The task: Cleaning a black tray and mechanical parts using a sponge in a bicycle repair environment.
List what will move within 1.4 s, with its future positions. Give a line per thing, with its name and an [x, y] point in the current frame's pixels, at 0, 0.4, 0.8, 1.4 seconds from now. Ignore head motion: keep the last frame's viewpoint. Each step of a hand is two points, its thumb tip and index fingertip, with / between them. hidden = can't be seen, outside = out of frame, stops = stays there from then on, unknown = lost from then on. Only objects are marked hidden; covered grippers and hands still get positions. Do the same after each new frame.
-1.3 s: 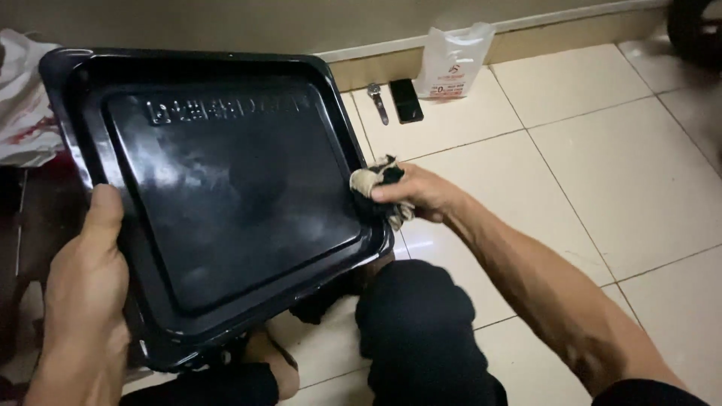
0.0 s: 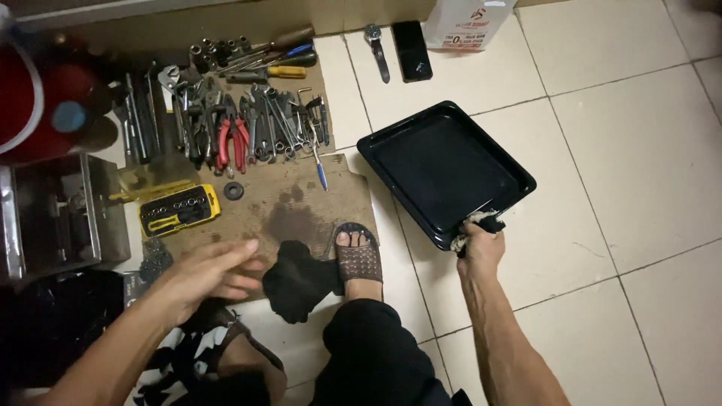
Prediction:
black rectangular tray: [446, 171] [444, 167] [431, 163] [419, 156]
black and beige cleaning rag: [477, 226] [464, 221] [428, 220] [409, 215]
left hand: [261, 240]/[255, 250] [237, 249]/[246, 260] stops
right hand: [460, 229]/[479, 219] [449, 225]/[466, 219] [423, 220]/[437, 220] [404, 210]/[410, 212]

